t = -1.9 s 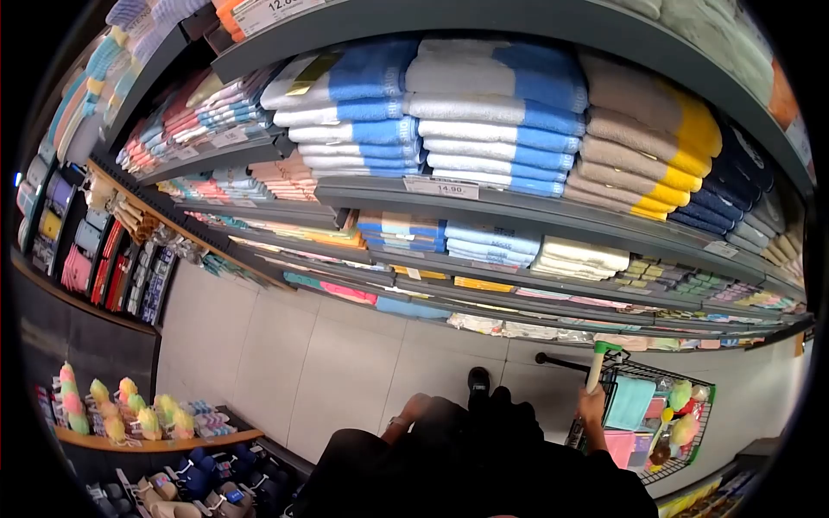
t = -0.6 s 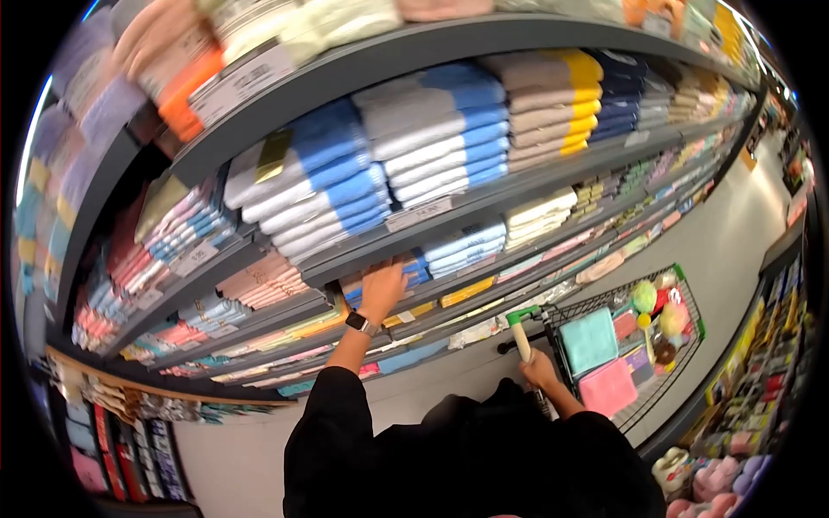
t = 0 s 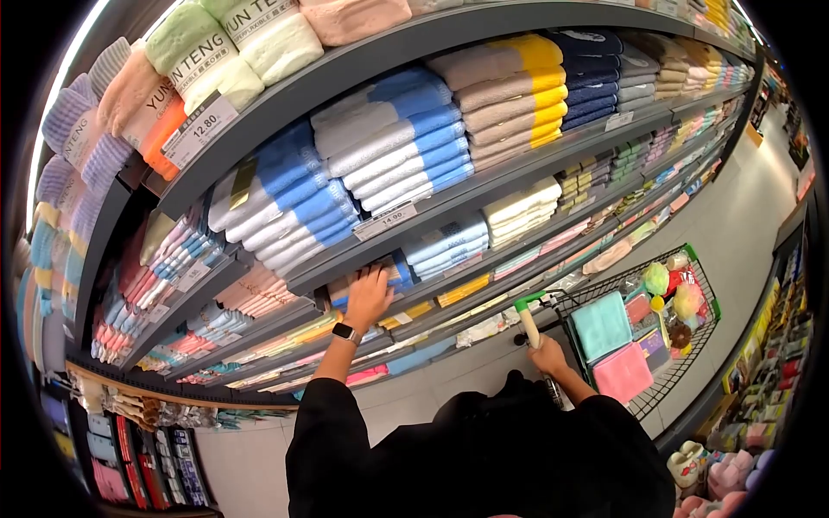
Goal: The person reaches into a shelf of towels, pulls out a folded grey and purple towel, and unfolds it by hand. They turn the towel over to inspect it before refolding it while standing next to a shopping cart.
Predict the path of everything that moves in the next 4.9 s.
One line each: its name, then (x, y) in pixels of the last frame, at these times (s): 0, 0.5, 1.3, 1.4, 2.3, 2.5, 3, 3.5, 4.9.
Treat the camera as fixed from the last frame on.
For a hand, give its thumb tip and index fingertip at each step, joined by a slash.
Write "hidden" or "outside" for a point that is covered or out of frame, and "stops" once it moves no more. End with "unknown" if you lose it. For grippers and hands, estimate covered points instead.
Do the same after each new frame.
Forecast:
shopping cart with green trim: (631, 333) (634, 331) (631, 332) (631, 332) (635, 334) (634, 333) (636, 334) (637, 331) (663, 312)
left hand: (392, 289)/(387, 273) (392, 288)/(389, 276) (377, 294)/(360, 266) (377, 295)/(362, 267) (373, 291)/(369, 271) (379, 291)/(371, 270) (395, 280)/(386, 260) (407, 274)/(395, 251) (578, 351)/(584, 343)
right hand: (531, 350)/(534, 344) (534, 347)/(538, 344) (533, 347)/(537, 344) (532, 346)/(536, 343) (532, 346)/(537, 344) (533, 344)/(537, 344) (532, 345)/(537, 345) (533, 346)/(537, 344) (562, 374)/(560, 362)

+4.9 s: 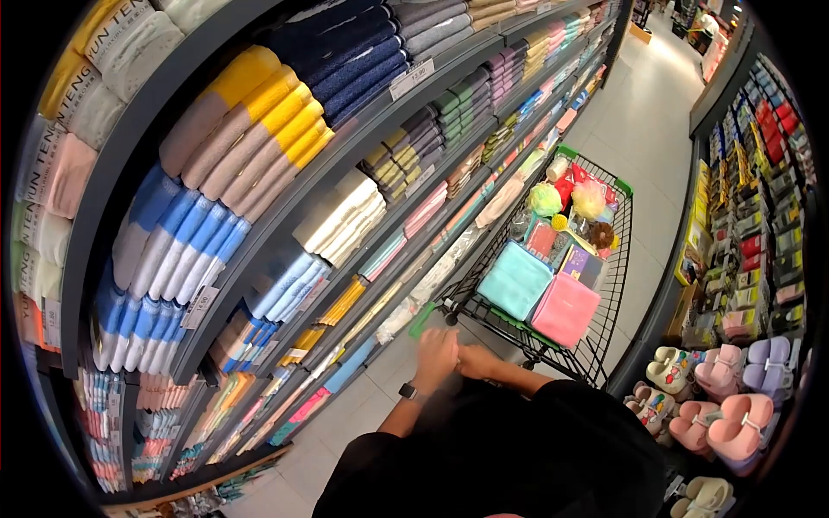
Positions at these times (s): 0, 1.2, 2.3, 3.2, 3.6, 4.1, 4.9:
shopping cart with green trim: (549, 265) (536, 291) (581, 268) (621, 220) (620, 185) (623, 160) (642, 134)
left hand: (454, 343)/(458, 332) (452, 362)/(450, 363) (497, 338)/(491, 344) (538, 261)/(533, 266) (550, 222)/(545, 226) (565, 187)/(559, 193) (602, 160)/(595, 165)
right hand: (453, 366)/(449, 353) (457, 380)/(468, 371) (593, 389)/(594, 389) (625, 324)/(630, 321) (630, 292)/(635, 289) (640, 260)/(643, 259) (666, 219)/(669, 219)

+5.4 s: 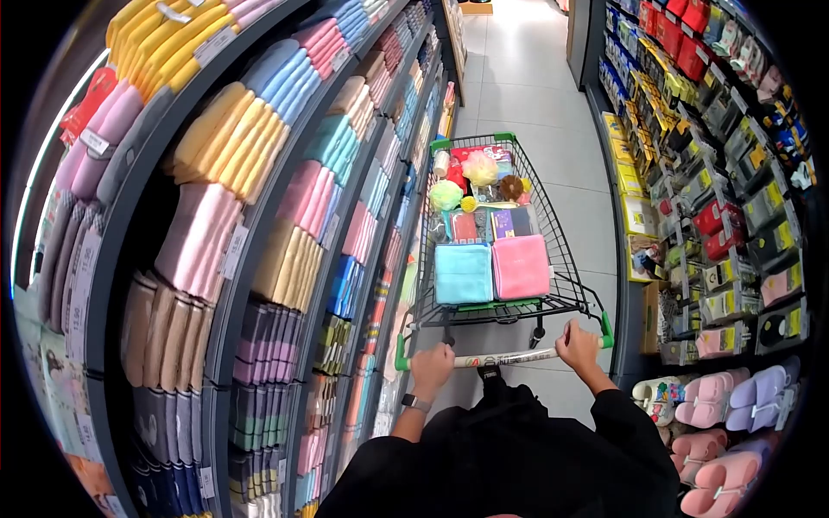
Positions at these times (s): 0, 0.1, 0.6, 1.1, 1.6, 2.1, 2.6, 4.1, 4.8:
shopping cart with green trim: (491, 241) (494, 232) (487, 210) (477, 210) (472, 217) (465, 246) (461, 260) (446, 232) (439, 247)
left hand: (448, 347)/(443, 356) (454, 339)/(449, 348) (446, 313)/(443, 323) (437, 309)/(434, 318) (440, 322)/(437, 321) (429, 428)/(427, 421) (437, 488)/(437, 486) (414, 395)/(412, 393) (400, 414)/(401, 412)
right hand: (565, 336)/(570, 332) (569, 325)/(574, 320) (560, 305)/(563, 302) (551, 305)/(553, 303) (553, 306)/(554, 304) (550, 312)/(551, 313) (546, 309)/(550, 308) (412, 341)/(409, 332) (399, 343)/(391, 329)

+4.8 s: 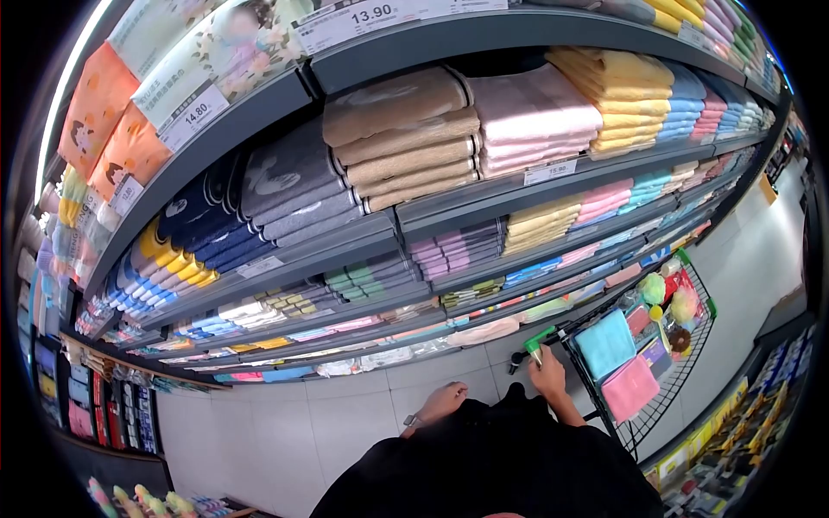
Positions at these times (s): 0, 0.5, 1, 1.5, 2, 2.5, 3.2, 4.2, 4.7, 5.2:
grey and purple plaid towel: (452, 236) (452, 236) (452, 236) (452, 236) (452, 236) (452, 236) (452, 236) (452, 236) (468, 233) (471, 249)
left hand: (465, 392)/(466, 389) (467, 400)/(468, 397) (470, 402)/(470, 399) (471, 405)/(471, 401) (473, 406)/(473, 402) (476, 408)/(475, 404) (478, 409)/(477, 405) (440, 264)/(431, 240) (480, 240)/(469, 212) (468, 268)/(480, 246)
right hand: (532, 361)/(541, 346) (534, 361)/(542, 348) (534, 361)/(542, 350) (535, 361)/(543, 350) (536, 361)/(544, 350) (537, 363)/(543, 352) (539, 365)/(544, 352) (536, 364)/(543, 353) (539, 368)/(546, 355) (519, 340)/(504, 334)

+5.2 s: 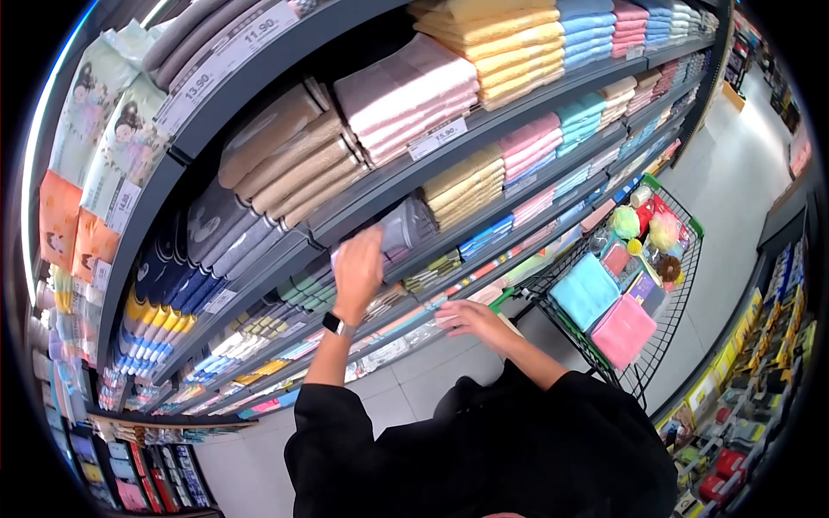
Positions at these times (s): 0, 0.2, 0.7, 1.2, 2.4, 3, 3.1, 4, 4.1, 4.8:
grey and purple plaid towel: (392, 233) (421, 282) (445, 350) (423, 377) (451, 403) (419, 437) (408, 449) (326, 495) (320, 493) (264, 464)
left hand: (378, 254)/(380, 230) (415, 324)/(422, 305) (391, 376)/(372, 353) (369, 390)/(370, 379) (415, 421)/(411, 404) (382, 455)/(370, 447) (370, 470)/(357, 460) outside outside (239, 476)/(232, 470)
right hand: (456, 310)/(443, 307) (454, 279)/(428, 288) (442, 332)/(417, 343) (425, 329)/(404, 342) (471, 392)/(466, 388) (424, 446)/(421, 433) (407, 455)/(404, 442) (293, 507)/(295, 497) (287, 506)/(290, 497) (235, 458)/(236, 449)

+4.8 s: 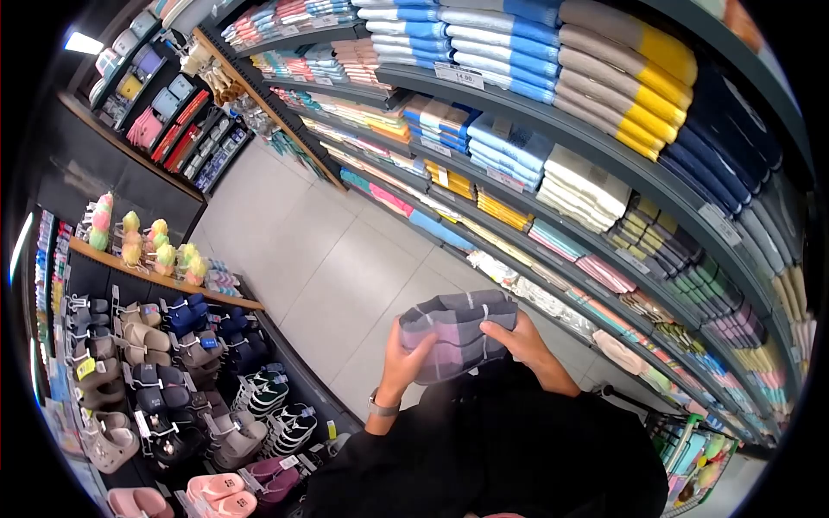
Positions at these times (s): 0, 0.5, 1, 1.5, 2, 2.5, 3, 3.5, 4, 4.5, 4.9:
grey and purple plaid towel: (457, 335) (434, 269) (359, 243) (393, 280) (495, 433) (568, 513) (649, 495) (686, 484) (693, 496) (699, 502) (682, 495)
left hand: (434, 338)/(419, 311) (398, 281)/(394, 266) (330, 231)/(330, 231) (386, 273)/(395, 251) (502, 400)/(508, 391) (590, 489)/(599, 481) (670, 461)/(669, 460) (710, 451)/(716, 443) (704, 469)/(707, 462) (698, 507)/(714, 499) (686, 493)/(706, 480)
right hand: (483, 327)/(482, 305) (463, 254)/(459, 248) (378, 226)/(383, 227) (397, 268)/(409, 263) (504, 463)/(517, 450) outside outside/(641, 513) (676, 511)/(681, 494) (698, 511)/(698, 499) (702, 499)/(696, 493) (691, 488)/(682, 481)

